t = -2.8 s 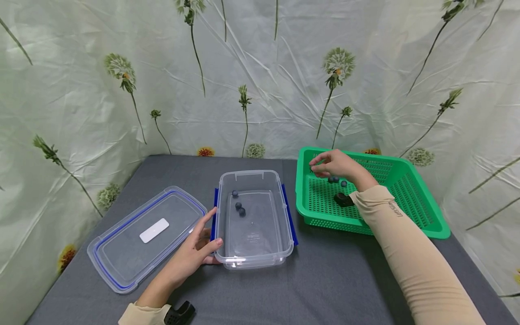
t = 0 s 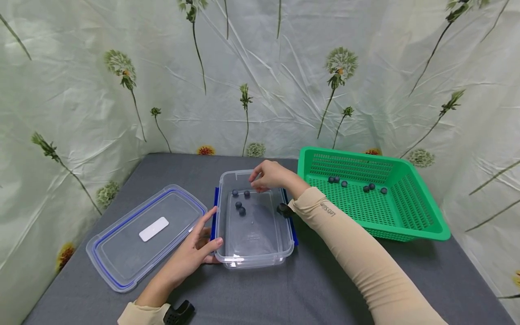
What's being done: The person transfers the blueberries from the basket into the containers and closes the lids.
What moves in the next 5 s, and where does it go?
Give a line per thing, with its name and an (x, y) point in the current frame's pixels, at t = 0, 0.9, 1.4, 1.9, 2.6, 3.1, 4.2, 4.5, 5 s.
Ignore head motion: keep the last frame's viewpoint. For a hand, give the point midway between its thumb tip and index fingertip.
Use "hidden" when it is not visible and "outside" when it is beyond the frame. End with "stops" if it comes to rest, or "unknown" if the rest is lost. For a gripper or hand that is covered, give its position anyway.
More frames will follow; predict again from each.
right hand: (248, 184) (263, 174) (275, 168) (288, 164) (309, 161) (325, 161) (344, 178) (344, 181) (344, 183)

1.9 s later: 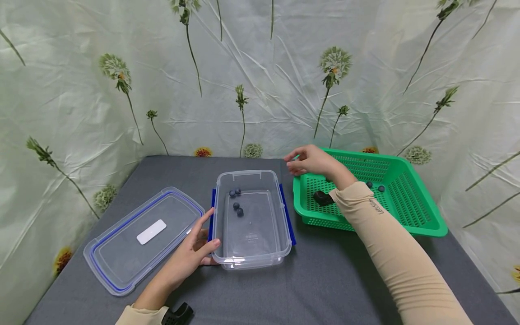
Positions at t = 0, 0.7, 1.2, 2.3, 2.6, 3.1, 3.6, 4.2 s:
right hand: (284, 164) (305, 160) (322, 160) (341, 177) (341, 180) stops

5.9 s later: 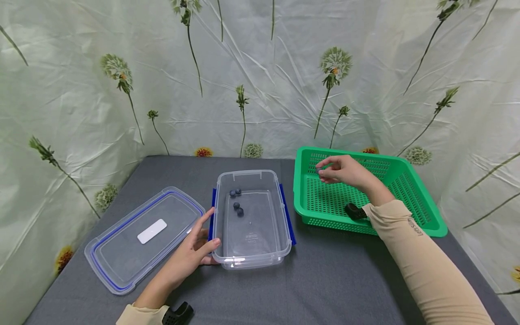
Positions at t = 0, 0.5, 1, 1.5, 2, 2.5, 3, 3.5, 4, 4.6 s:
blueberry: (318, 171) (304, 173) (286, 177) (265, 182) (251, 182) (243, 185) (238, 201) stops
right hand: (316, 172) (302, 174) (284, 179) (265, 183) (251, 183) (245, 186) (245, 183) (251, 179) (260, 174) (270, 168)

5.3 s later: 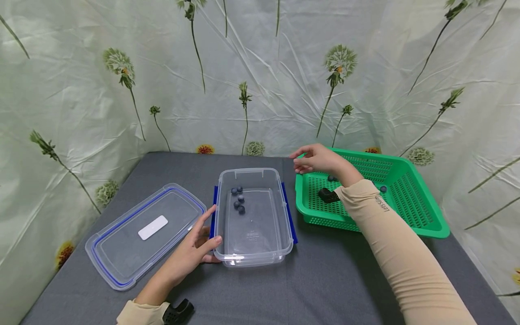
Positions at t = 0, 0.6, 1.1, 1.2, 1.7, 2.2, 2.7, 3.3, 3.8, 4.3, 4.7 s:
blueberry: (330, 178) (330, 178) (330, 178) (330, 178) (330, 178) (329, 179) (329, 178) (329, 172) (325, 168) (320, 165) (315, 165)
right hand: (291, 161) (316, 162) (328, 171) (329, 173) (328, 176) (329, 176) (329, 176) (327, 175) (324, 170) (318, 167) (314, 167)

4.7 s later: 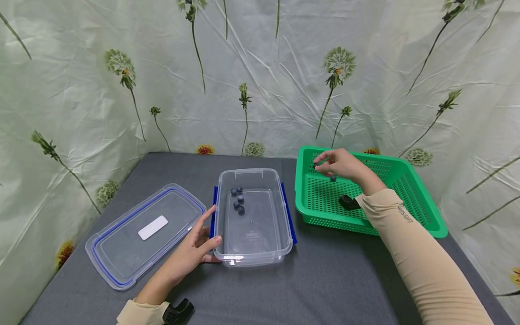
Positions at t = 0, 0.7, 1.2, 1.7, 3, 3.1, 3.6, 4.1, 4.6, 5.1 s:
blueberry: (314, 165) (294, 167) (278, 172) (263, 177) (240, 193) stops
right hand: (313, 167) (293, 169) (277, 173) (262, 178) (250, 180) (252, 178) (259, 172) (271, 167) (287, 161) (305, 157)

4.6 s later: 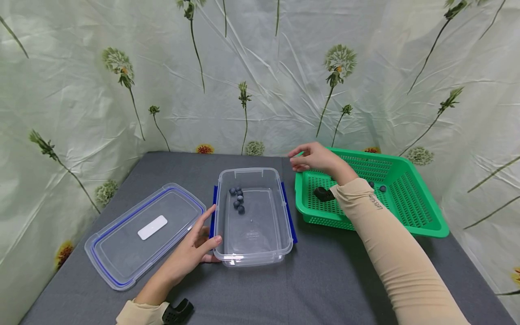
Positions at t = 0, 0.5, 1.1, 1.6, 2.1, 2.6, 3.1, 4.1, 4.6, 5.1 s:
blueberry: (333, 177) (333, 177) (333, 177) (333, 177) (334, 178) (334, 178) (334, 178) (319, 170) (310, 169) (289, 173)
right hand: (287, 160) (306, 157) (322, 162) (330, 171) (332, 176) (333, 178) (333, 178) (317, 172) (308, 170) (288, 173)

